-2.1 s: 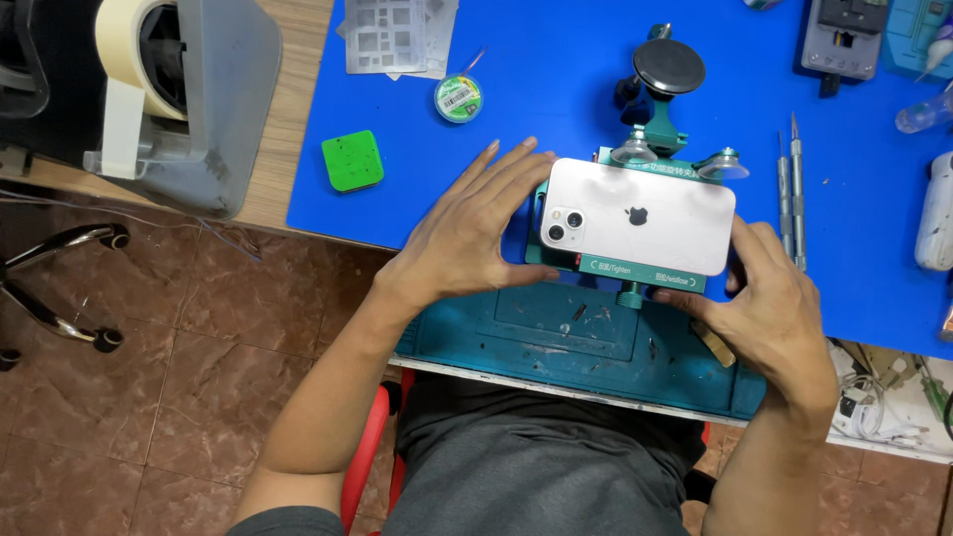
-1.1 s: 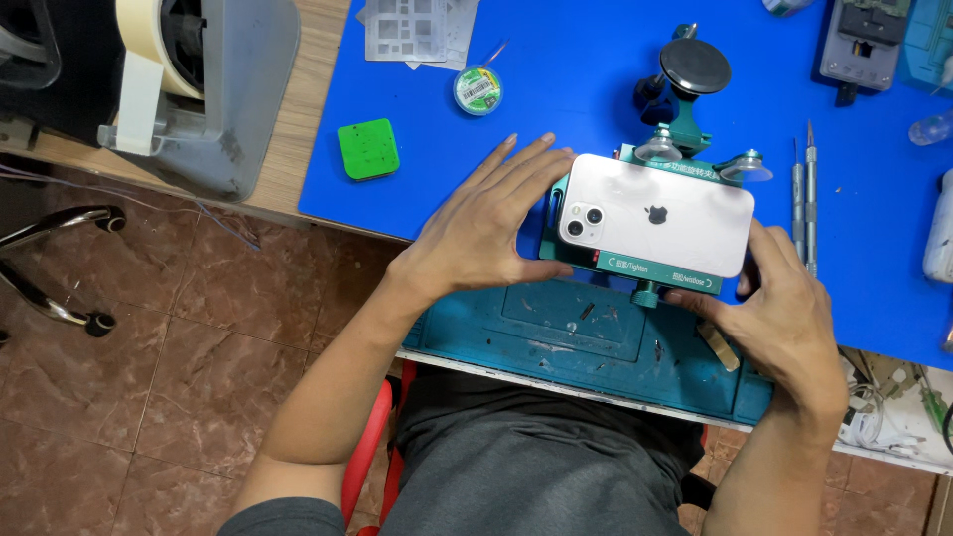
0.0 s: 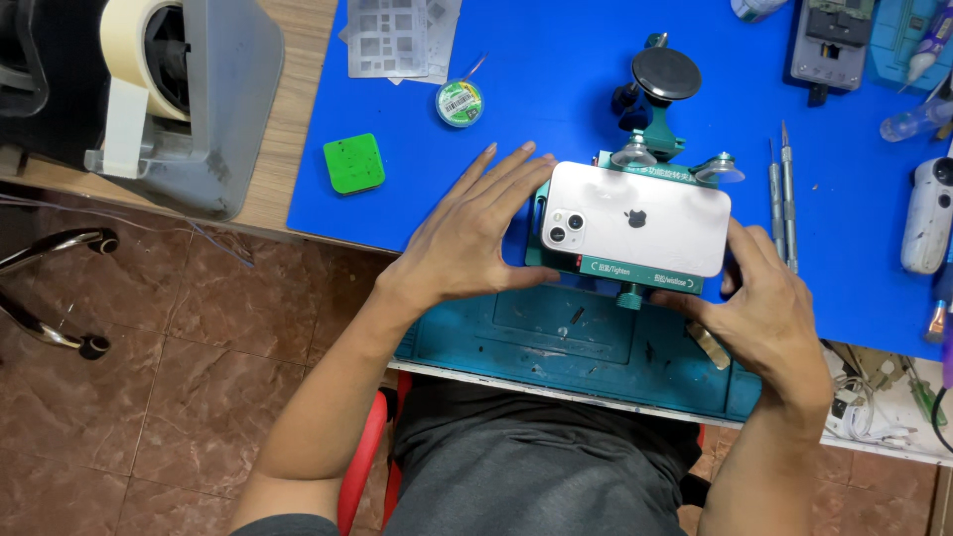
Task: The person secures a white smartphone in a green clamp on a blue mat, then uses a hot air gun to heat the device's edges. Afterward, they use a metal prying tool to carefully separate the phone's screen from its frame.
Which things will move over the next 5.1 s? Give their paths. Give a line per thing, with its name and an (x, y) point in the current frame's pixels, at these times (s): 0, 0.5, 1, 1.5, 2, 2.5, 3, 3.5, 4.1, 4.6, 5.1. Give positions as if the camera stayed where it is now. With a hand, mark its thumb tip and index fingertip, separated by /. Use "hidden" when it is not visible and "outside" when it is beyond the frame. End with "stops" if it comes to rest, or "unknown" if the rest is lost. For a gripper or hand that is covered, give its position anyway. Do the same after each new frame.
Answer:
silver precision knife: (789, 201) (789, 201) (789, 201) (772, 168) (882, 209) stops
flat metal prying tool: (776, 205) (776, 205) (776, 205) (763, 165) (899, 216) stops
white handheld device with black round head: (928, 216) (928, 216) (928, 216) (928, 216) (928, 216) (928, 216) (910, 186) (905, 182) (937, 180) stops
left hand: (561, 280)/(557, 166) (564, 282)/(556, 164) (563, 282)/(562, 164) (568, 285)/(566, 162) (571, 287)/(571, 164) (543, 251)/(573, 166) (520, 172)/(531, 125) (516, 171)/(533, 133) (489, 98)/(499, 84) (498, 104)/(507, 93) (495, 110)/(501, 91)
right hand: (651, 296)/(695, 224) (653, 297)/(699, 205) (717, 281)/(729, 213) (754, 188)/(766, 160) (673, 289)/(713, 200) (822, 256)/(825, 216) (899, 209)/(942, 184) (861, 204)/(918, 175) (779, 200)/(790, 179) (773, 205)/(794, 182) outside

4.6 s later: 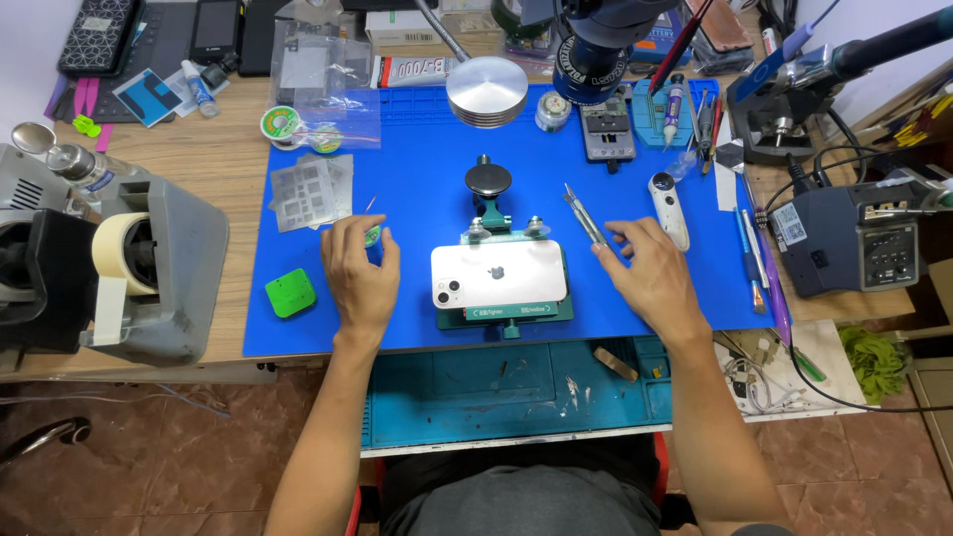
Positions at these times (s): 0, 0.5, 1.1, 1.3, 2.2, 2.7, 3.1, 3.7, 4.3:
small clear plastic bottle: (682, 164) (682, 164) (682, 164) (687, 160) (529, 154) (520, 154) (519, 155) (508, 255) (370, 262)
left hand: (382, 229)/(385, 222) (382, 234)/(381, 221) (382, 232)/(383, 222) (380, 232)/(383, 221) (375, 232)/(379, 224) (375, 231)/(378, 225) (376, 233)/(379, 226) (486, 316)/(468, 242) (384, 265)/(372, 245)
right hand: (598, 248)/(608, 229) (717, 103)/(709, 98) (694, 173)/(718, 156) (675, 171)/(703, 152) (524, 160)/(530, 139) (519, 172)/(527, 135) (515, 171)/(521, 147) (501, 284)/(507, 249) (606, 219)/(604, 192)

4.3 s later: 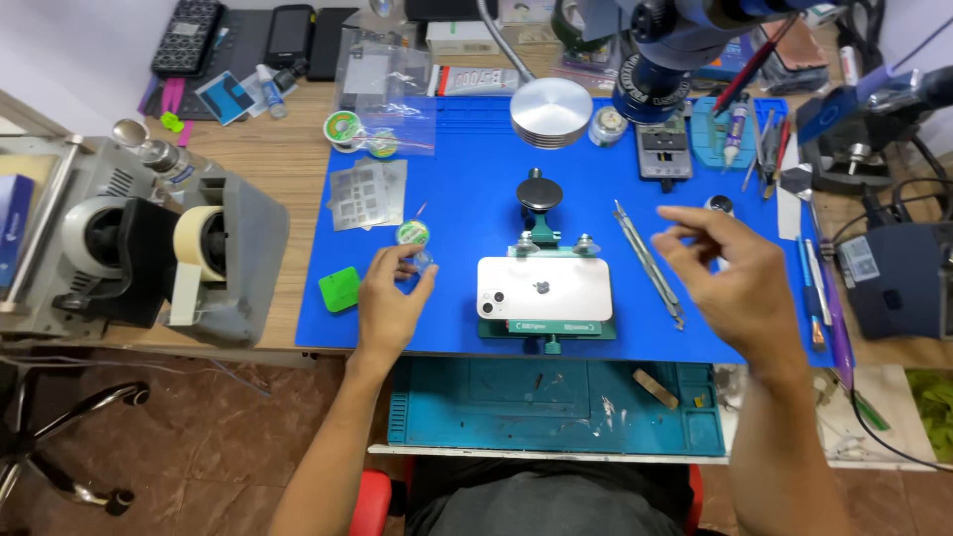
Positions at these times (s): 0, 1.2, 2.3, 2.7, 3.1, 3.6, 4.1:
left hand: (432, 268)/(422, 248) (332, 204)/(335, 183) (412, 268)/(388, 249) (430, 275)/(405, 242) stops
right hand: (661, 240)/(660, 213) (814, 277)/(810, 263) (692, 255)/(685, 246) (676, 255)/(669, 247) (685, 260)/(680, 250) (678, 281)/(676, 268) (654, 274)/(663, 261)

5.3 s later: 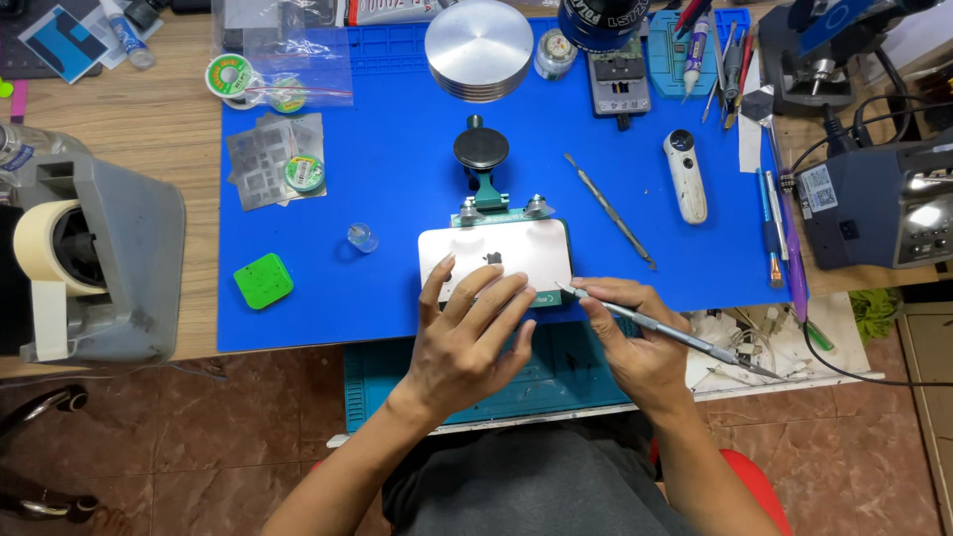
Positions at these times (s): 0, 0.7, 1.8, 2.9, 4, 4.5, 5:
silver precision knife: (670, 332) (654, 347) (649, 355) (668, 339) (640, 184) stops
black and teal hot air gun: hidden hidden hidden hidden outside outside (838, 249)
left hand: (529, 318)/(536, 289) (530, 318)/(537, 289) (517, 315)/(528, 292) (520, 316)/(529, 286) (526, 315)/(536, 294) (528, 313)/(537, 293) (517, 314)/(519, 301)
right hand: (580, 297)/(591, 292) (581, 301)/(590, 301) (565, 311)/(569, 301) (618, 298)/(608, 288) outside outside outside/(920, 229)

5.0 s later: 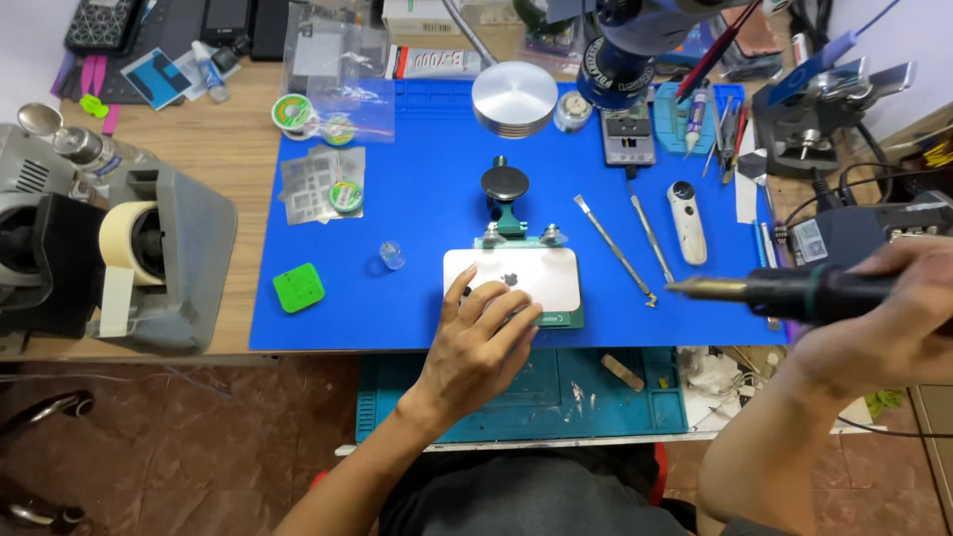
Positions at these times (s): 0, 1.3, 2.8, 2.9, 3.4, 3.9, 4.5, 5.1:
black and teal hot air gun: (834, 293) (746, 258) (768, 255) (774, 257) (761, 232) (737, 223) (762, 233) (747, 263)
left hand: (535, 323)/(539, 310) (479, 286)/(487, 267) (548, 335)/(549, 290) (548, 336)/(548, 291) (552, 339)/(546, 288) (550, 336)/(541, 282) (549, 336)/(538, 277) (547, 333)/(533, 274)
right hand: (938, 250)/(906, 276) (700, 222)/(731, 225) (720, 222)/(745, 229) (722, 222)/(750, 228) (711, 200)/(736, 207) (687, 192)/(715, 199) (709, 204)/(733, 209) (691, 229)/(723, 234)

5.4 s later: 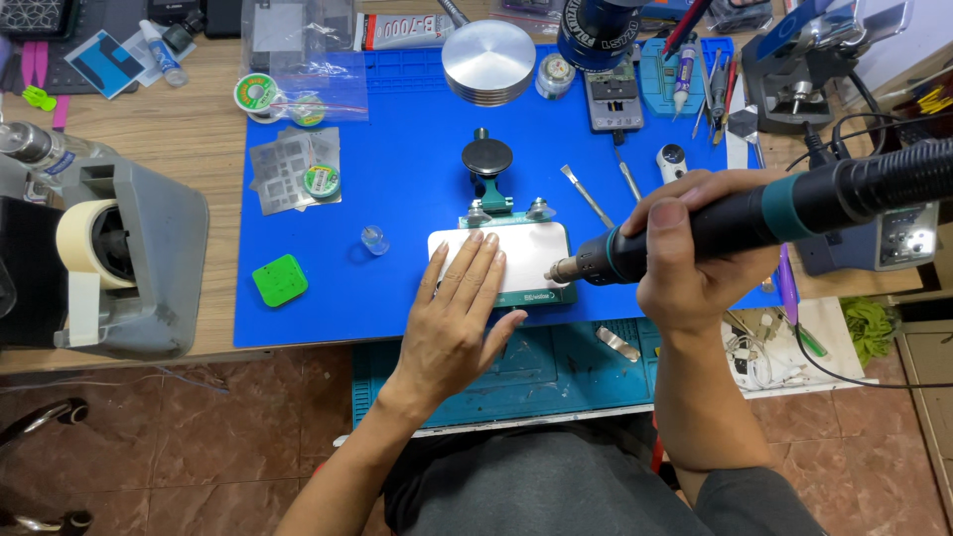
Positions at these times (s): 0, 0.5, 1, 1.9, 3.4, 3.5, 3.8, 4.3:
black and teal hot air gun: (722, 225) (743, 227) (701, 200) (745, 220) (749, 200) (749, 202) (760, 218) (746, 211)
left hand: (528, 309)/(506, 253) (525, 309)/(524, 273) (529, 311)/(525, 269) (534, 313)/(519, 261) (532, 311)/(516, 253) stops
right hand: (663, 196)/(693, 199) (683, 195)/(712, 198) (648, 169)/(678, 173) (691, 189)/(724, 190) (696, 165)/(723, 172) (698, 170)/(725, 177) (703, 185)/(725, 188) (689, 179)/(712, 182)

